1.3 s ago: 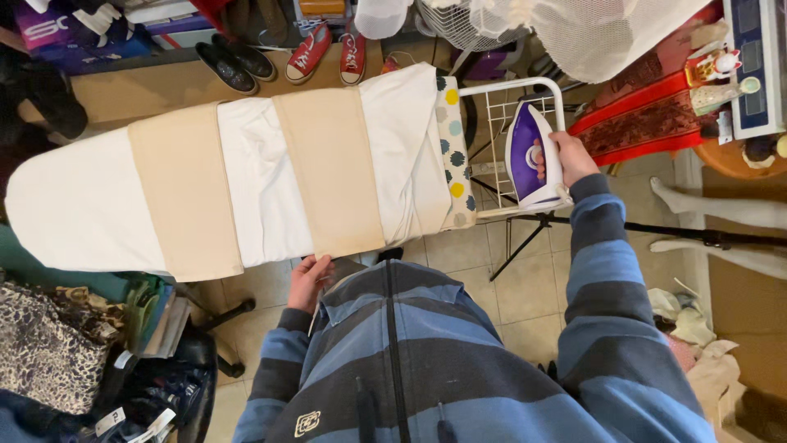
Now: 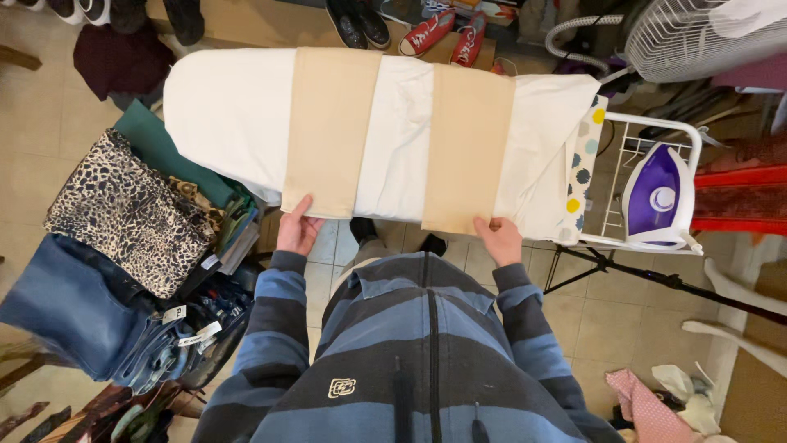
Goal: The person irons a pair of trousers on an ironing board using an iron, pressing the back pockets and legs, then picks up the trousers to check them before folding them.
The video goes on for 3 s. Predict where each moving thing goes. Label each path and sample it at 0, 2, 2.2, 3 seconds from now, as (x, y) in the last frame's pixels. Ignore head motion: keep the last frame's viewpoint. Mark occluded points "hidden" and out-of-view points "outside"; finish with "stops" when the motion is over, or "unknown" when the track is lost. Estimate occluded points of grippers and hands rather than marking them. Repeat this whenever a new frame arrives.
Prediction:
beige trousers: (467, 148) hidden (315, 166) (441, 160)

